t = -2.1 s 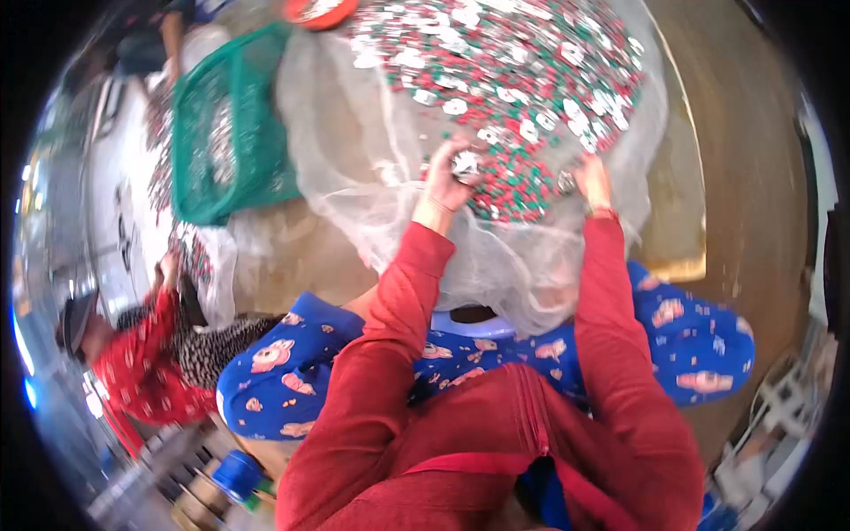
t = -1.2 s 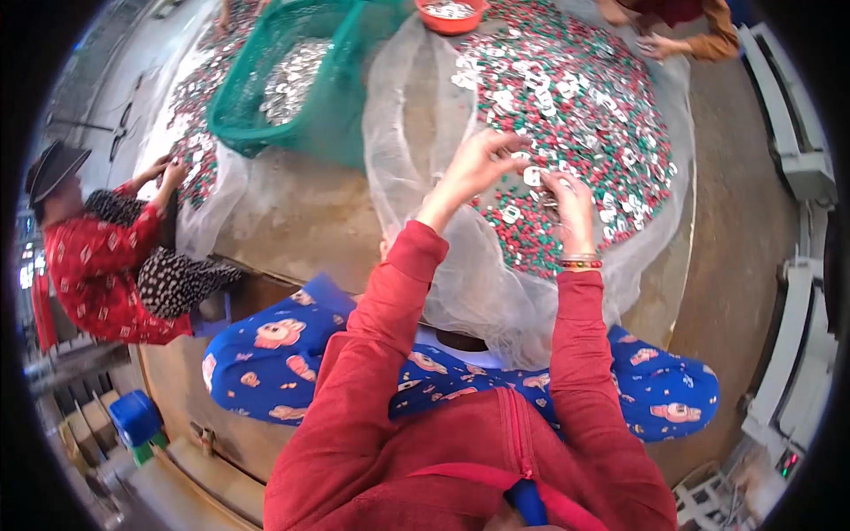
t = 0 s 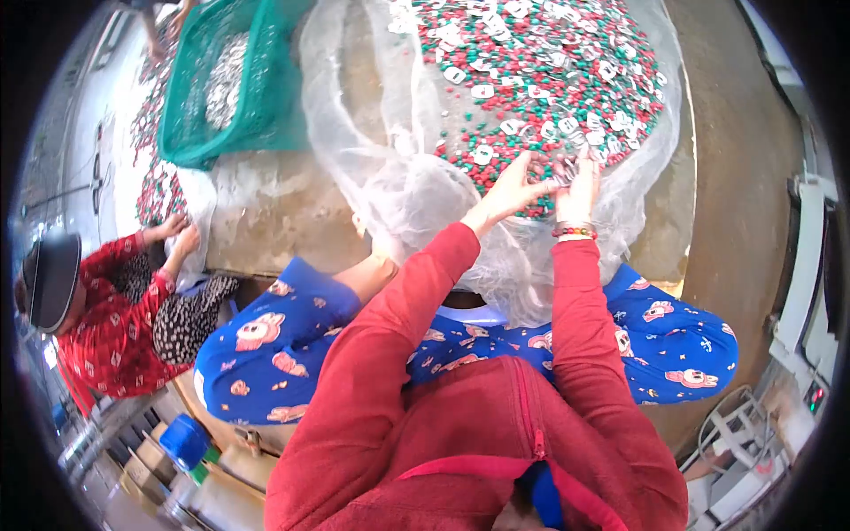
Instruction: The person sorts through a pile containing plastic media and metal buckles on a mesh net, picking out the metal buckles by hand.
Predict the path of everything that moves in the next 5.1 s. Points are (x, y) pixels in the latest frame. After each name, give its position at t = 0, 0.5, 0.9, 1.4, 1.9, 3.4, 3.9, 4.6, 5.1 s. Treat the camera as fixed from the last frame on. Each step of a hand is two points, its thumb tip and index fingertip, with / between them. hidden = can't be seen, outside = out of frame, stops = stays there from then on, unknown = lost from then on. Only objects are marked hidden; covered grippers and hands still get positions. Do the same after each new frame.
bunch of silver metal buckles: (566, 170) (583, 162) (589, 165) (581, 171) (582, 174) (581, 174) (591, 180) (602, 147) (540, 141)
left hand: (555, 185)/(544, 159) (566, 154)/(566, 149) (577, 159)/(572, 160) (573, 165)/(569, 160) (573, 172)/(573, 161) (575, 174)/(572, 165) (587, 176)/(580, 165) (498, 163)/(485, 145) (499, 124)/(492, 120)
right hand: (586, 148)/(580, 151) (591, 157)/(588, 159) (588, 165)/(588, 164) (582, 174)/(584, 176) (583, 174)/(583, 175) (583, 174)/(584, 174) (585, 175)/(588, 178) (604, 127)/(596, 117) (533, 137)/(536, 133)

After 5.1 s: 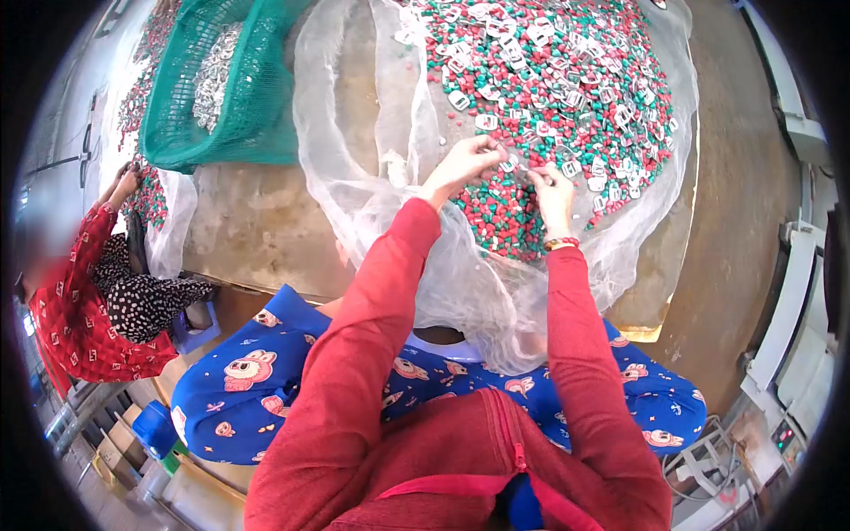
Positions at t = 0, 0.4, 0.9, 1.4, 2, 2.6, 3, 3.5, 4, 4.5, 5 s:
bunch of silver metal buckles: (539, 182) (567, 201) (497, 200) hidden hidden hidden hidden hidden hidden hidden hidden
left hand: (499, 161)/(492, 155) (530, 161)/(523, 166) (473, 169)/(495, 160) (243, 48)/(275, 30) (498, 73)/(481, 52) (522, 206)/(537, 189) (459, 178)/(464, 163) (358, 159)/(403, 127) (339, 165)/(367, 121) (330, 166)/(345, 123) (421, 140)/(453, 121)
right hand: (532, 177)/(536, 172) (573, 189)/(567, 178) (529, 173)/(508, 164) (633, 177)/(629, 172) (690, 206)/(673, 161) (653, 150)/(578, 84) (470, 102)/(372, 105) (350, 160)/(340, 91) (406, 155)/(423, 92) (490, 115)/(457, 105) (612, 171)/(588, 155)

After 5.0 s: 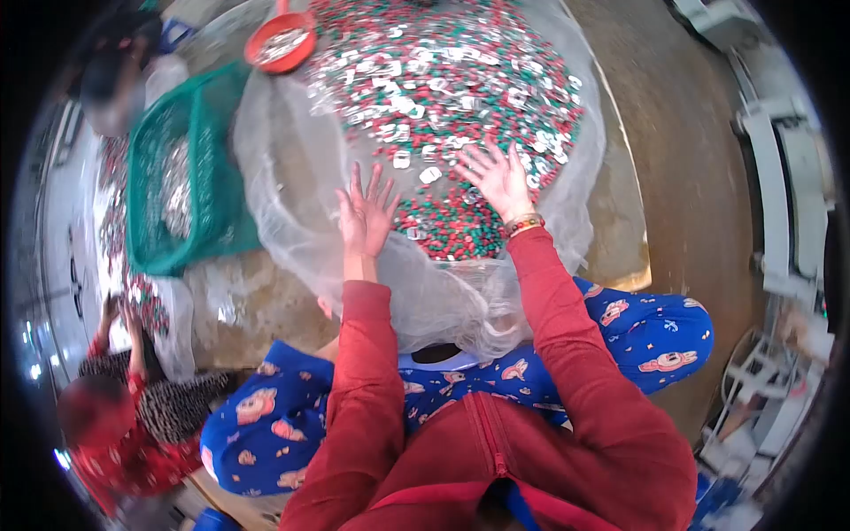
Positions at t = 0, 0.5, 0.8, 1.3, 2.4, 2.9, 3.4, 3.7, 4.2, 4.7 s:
bunch of silver metal buckles: hidden hidden hidden hidden (476, 194) (487, 195) (461, 238) (478, 233) (490, 217) (486, 218)
pile of red and green plastic media mixed with buckles: (452, 93) (455, 113) (460, 105) (455, 117) stops
left hand: (343, 188)/(364, 164) (410, 120)/(387, 110) (453, 166)/(446, 148) (422, 201)/(410, 170) (418, 194)/(412, 189) (423, 201)/(423, 202) (425, 241)/(411, 232) (417, 217)/(413, 219) (430, 250)/(421, 246) (399, 198)/(406, 198)
right hand: (513, 145)/(490, 143) (555, 125)/(567, 123) (465, 166)/(483, 147) (457, 205)/(446, 188) (535, 180)/(482, 162) (542, 189)/(492, 165) (458, 241)/(460, 226) (476, 214)/(476, 217) (501, 195)/(473, 188) (480, 200)/(471, 193)

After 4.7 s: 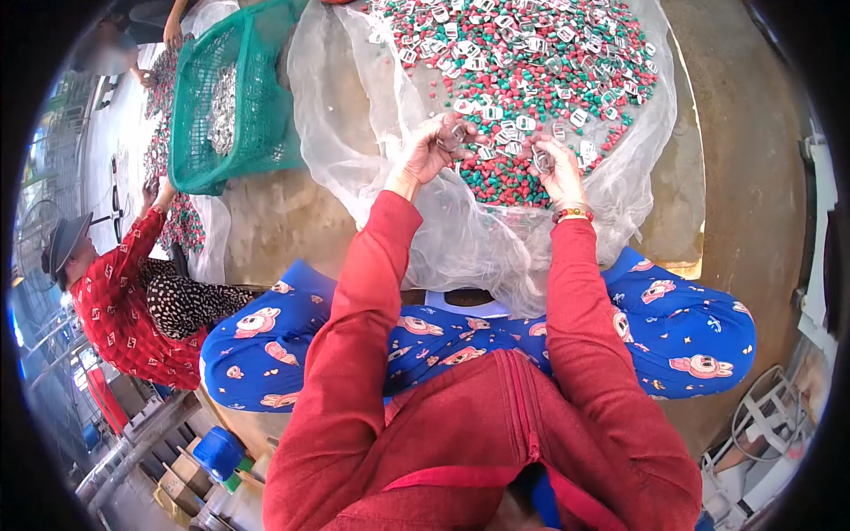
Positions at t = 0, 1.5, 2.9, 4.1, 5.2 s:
bunch of silver metal buckles: (543, 161) (536, 143) (569, 136) (517, 129) hidden
bunch of silver metal buckles: (452, 138) (424, 130) (454, 172) (466, 158) hidden
left hand: (451, 122)/(459, 124) (416, 105)/(444, 110) (463, 183)/(453, 170) (458, 129)/(474, 127) (393, 85)/(397, 81)
right hand: (539, 141)/(531, 133) (548, 125)/(534, 118) (570, 121)/(561, 111) (514, 119)/(511, 107) (514, 144)/(520, 140)

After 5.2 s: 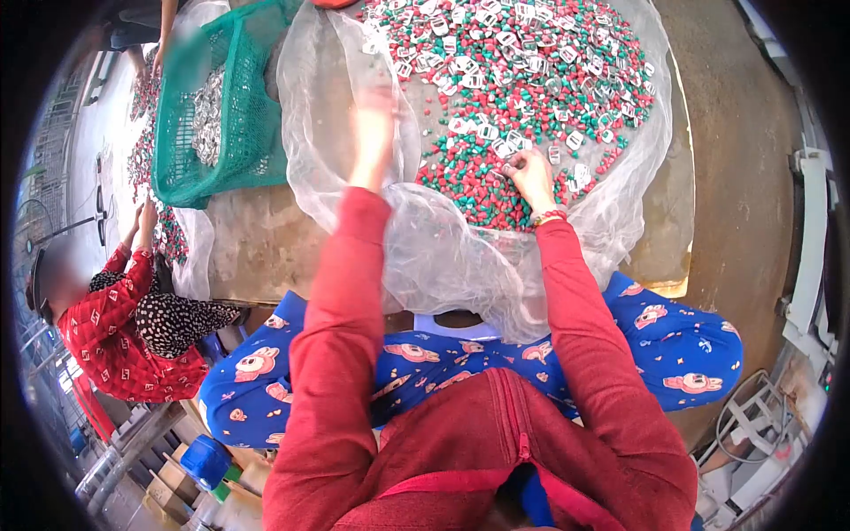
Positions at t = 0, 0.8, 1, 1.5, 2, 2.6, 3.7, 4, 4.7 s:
interlocked silver metal buckles: (513, 162) (497, 146) (487, 154) (486, 148) (496, 151) (514, 153) (495, 156) stops
left hand: (391, 104)/(394, 99) (496, 157)/(494, 142) (496, 173)/(491, 152) (482, 158)/(471, 146) (485, 153)/(486, 147) (503, 162)/(505, 142) (492, 158)/(488, 152) (489, 156)/(483, 150) (495, 171)/(489, 160)
right hand: (510, 167)/(517, 164) (510, 148)/(501, 138) (501, 149)/(492, 144) (503, 145)/(494, 137) (515, 150)/(509, 141) (517, 158)/(515, 148) (503, 158)/(496, 154) (501, 152)/(493, 147) (506, 159)/(499, 154)

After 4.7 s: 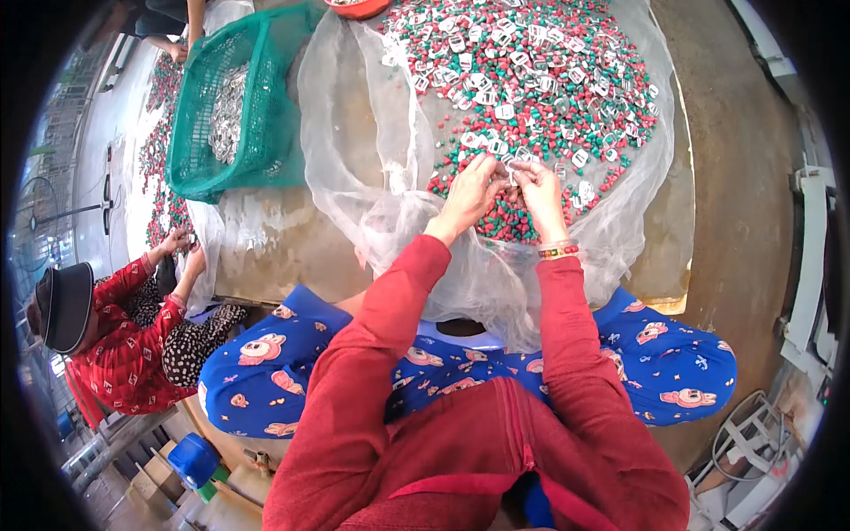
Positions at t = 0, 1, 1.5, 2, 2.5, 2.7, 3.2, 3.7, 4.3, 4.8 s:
interlocked silver metal buckles: (510, 173) (500, 151) (507, 150) (505, 152) (499, 162) (508, 157) (508, 162) (516, 159) (509, 188) (545, 136)
left hand: (505, 184)/(499, 173) (499, 154)/(500, 161) (506, 154)/(505, 158) (498, 156)/(499, 162) (496, 170)/(503, 164) (502, 167)/(502, 163) (505, 161)/(511, 159) (503, 164)/(496, 158) (491, 175)/(483, 173) (501, 117)/(494, 100)
right hand: (515, 173)/(509, 169) (508, 160)/(504, 153) (518, 155)/(514, 146) (514, 157)/(510, 147) (511, 161)/(508, 155) (520, 158)/(515, 153) (518, 164)/(514, 158) (527, 160)/(526, 154) (515, 190)/(511, 180) (555, 111)/(554, 124)

